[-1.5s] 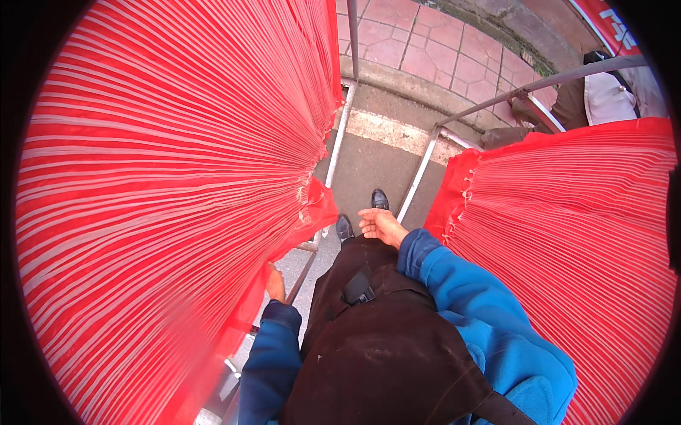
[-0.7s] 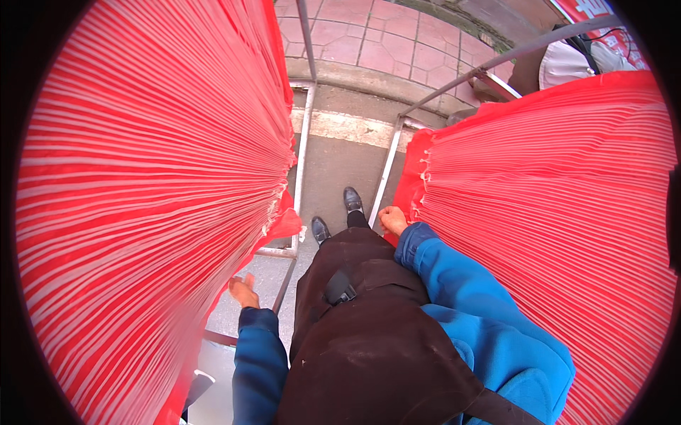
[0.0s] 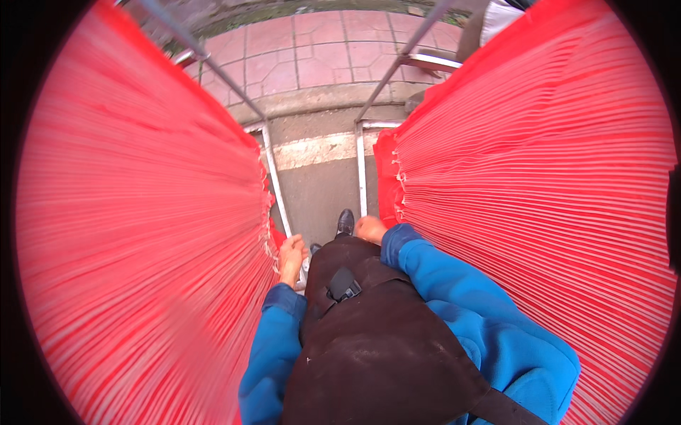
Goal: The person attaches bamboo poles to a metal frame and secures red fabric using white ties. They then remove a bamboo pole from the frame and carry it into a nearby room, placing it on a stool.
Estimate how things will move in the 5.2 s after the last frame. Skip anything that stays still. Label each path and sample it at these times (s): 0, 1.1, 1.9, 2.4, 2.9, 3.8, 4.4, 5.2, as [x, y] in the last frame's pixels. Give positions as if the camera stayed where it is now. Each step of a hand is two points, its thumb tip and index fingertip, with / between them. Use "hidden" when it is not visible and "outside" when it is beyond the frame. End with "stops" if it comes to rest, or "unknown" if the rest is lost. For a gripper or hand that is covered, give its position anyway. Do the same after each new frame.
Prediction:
red pleated fabric with white stripes: [543, 170] [543, 170] [526, 264] [526, 248] [529, 268] [511, 267] [509, 279] [506, 311]
white tie string: hidden hidden hidden hidden hidden [364, 298] [356, 305] [354, 324]
left hand: [301, 241]/[301, 235] [400, 216]/[400, 216] [384, 244]/[382, 244] [376, 284]/[379, 289] [401, 280]/[406, 282] [372, 304]/[373, 305] [365, 313]/[367, 315] [360, 337]/[359, 337]
right hand: [357, 231]/[357, 231] [385, 310]/[390, 305] [392, 287]/[396, 286] [351, 293]/[352, 291] [338, 271]/[340, 267] [351, 304]/[354, 298] [347, 315]/[352, 311] [342, 335]/[348, 331]

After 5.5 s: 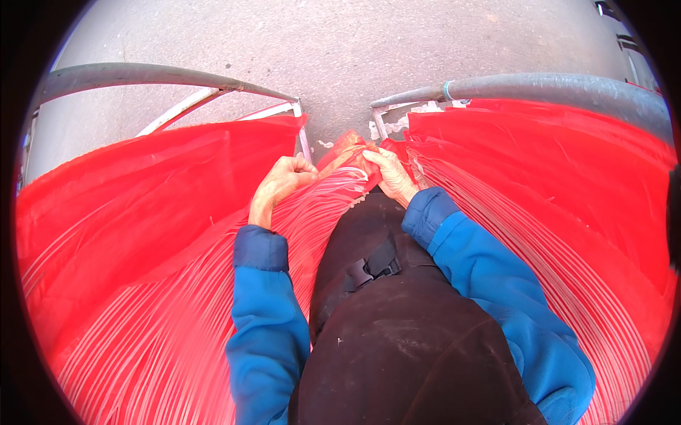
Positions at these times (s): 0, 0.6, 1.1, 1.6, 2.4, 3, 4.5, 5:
red pleated fabric with white stripes: [176, 287] [180, 283] [177, 279] [177, 280] [178, 287] [176, 287] [216, 310] [209, 297]
white tie string: [349, 172] [344, 175] [359, 181] [351, 177] [346, 174] [315, 206] [333, 199] [326, 204]
left hand: [314, 176]/[314, 175] [302, 150]/[302, 153] [349, 167]/[347, 162] [344, 159]/[353, 160] [332, 160]/[343, 157] [329, 165]/[338, 170] [336, 221]/[350, 203] [325, 212]/[333, 200]
right hand: [366, 153]/[357, 149] [369, 156]/[358, 150] [369, 154]/[359, 149] [366, 153]/[360, 150] [351, 159]/[352, 160] [326, 193]/[327, 190] [355, 179]/[339, 184] [348, 198]/[336, 200]

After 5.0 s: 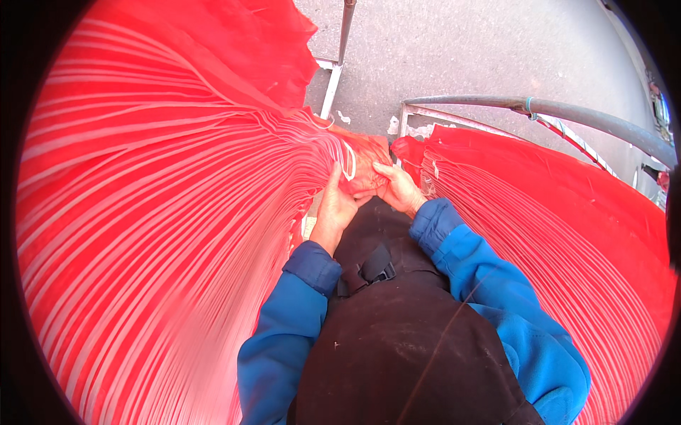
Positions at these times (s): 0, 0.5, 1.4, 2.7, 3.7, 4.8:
white tie string: [347, 159] [349, 168] [357, 181] [358, 172] [364, 164] [348, 167]
left hand: [341, 168]/[350, 162] [350, 181]/[346, 170] [356, 184]/[355, 181] [368, 187]/[371, 184] [366, 178]/[365, 176] [356, 178]/[359, 181]
right hand: [375, 161]/[359, 160] [390, 163]/[393, 158] [366, 187]/[368, 189] [366, 174]/[370, 172] [376, 174]/[374, 173] [373, 176]/[367, 183]

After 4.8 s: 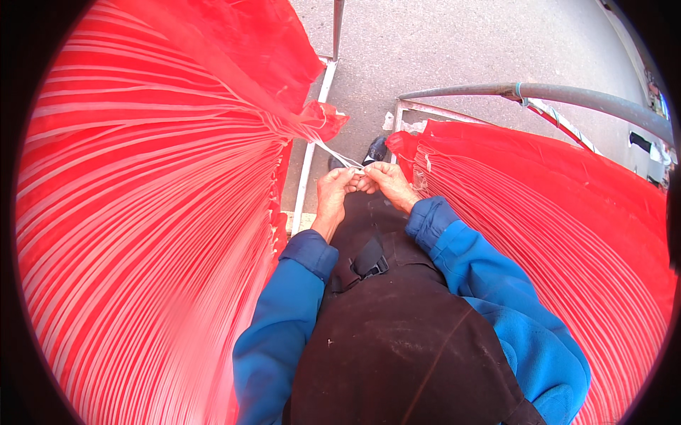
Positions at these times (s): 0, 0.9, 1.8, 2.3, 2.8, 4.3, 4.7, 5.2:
red pleated fabric with white stripes: [160, 202] [158, 201] [157, 202] [153, 195] [165, 191] [161, 210] [159, 212] [148, 213]
white tie string: [343, 159] [337, 160] [337, 162] [335, 160] [346, 163] [332, 149] stops
left hand: [350, 170]/[354, 172] [340, 182]/[345, 184] [343, 173]/[346, 173] [342, 174]/[343, 174] [346, 177]/[347, 175] [348, 172]/[347, 171] [356, 170]/[353, 170] [350, 166]/[349, 166]
right hand: [368, 168]/[362, 175] [372, 162]/[364, 167] [351, 176]/[350, 179] [352, 174]/[351, 179] [355, 169]/[354, 172] [351, 164]/[350, 168] [355, 161]/[353, 165] [363, 153]/[360, 158]

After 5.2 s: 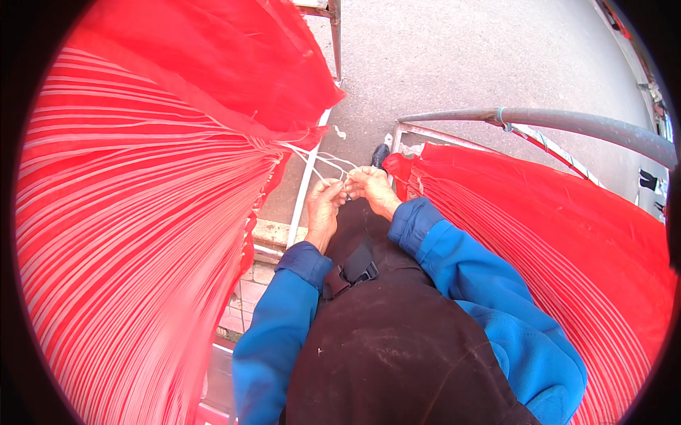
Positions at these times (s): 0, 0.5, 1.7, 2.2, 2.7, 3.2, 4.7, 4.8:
red pleated fabric with white stripes: [149, 207] [153, 209] [157, 219] [153, 215] [150, 204] [151, 202] [138, 183] [139, 182]
white tie string: [322, 163] [328, 163] [328, 175] [334, 164] [326, 169] [338, 162] [343, 110] [342, 109]
left hand: [338, 183]/[337, 183] [313, 189]/[313, 189] [352, 201]/[353, 200] [321, 197]/[326, 196] [355, 197]/[358, 198] [298, 166]/[286, 157] [319, 111]/[318, 114] [323, 110]/[321, 113]
right hand: [352, 172]/[348, 177] [362, 158]/[359, 162] [346, 193]/[345, 193] [367, 159]/[368, 162] [348, 189]/[348, 188] [360, 176]/[360, 177] [347, 128]/[350, 109] [344, 126]/[346, 103]

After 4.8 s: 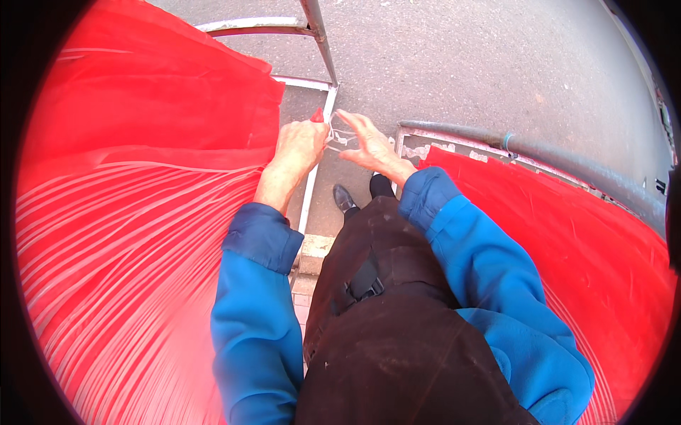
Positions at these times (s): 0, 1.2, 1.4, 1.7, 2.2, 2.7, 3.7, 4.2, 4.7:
red pleated fabric with white stripes: [144, 234] [153, 240] [152, 244] [159, 250] [150, 236] [135, 209] [152, 197] [168, 194] [170, 173]
white tie string: [339, 135] [353, 131] [350, 136] [353, 140] [346, 138] [340, 135] [366, 155] [400, 180] [401, 185]
left hand: [319, 138]/[317, 140] [273, 194]/[273, 192] [279, 199]/[278, 197] [330, 206]/[328, 201] [344, 141]/[344, 121] [326, 146]/[322, 145] [351, 171]/[350, 162] [393, 193]/[396, 186] [396, 192]/[400, 190]
right hand: [343, 150]/[344, 124] [362, 133]/[359, 127] [361, 137]/[358, 132] [360, 139]/[359, 136] [356, 139]/[357, 137] [373, 165]/[369, 157] [378, 206]/[374, 203] [387, 218]/[390, 196] [397, 222]/[392, 215]

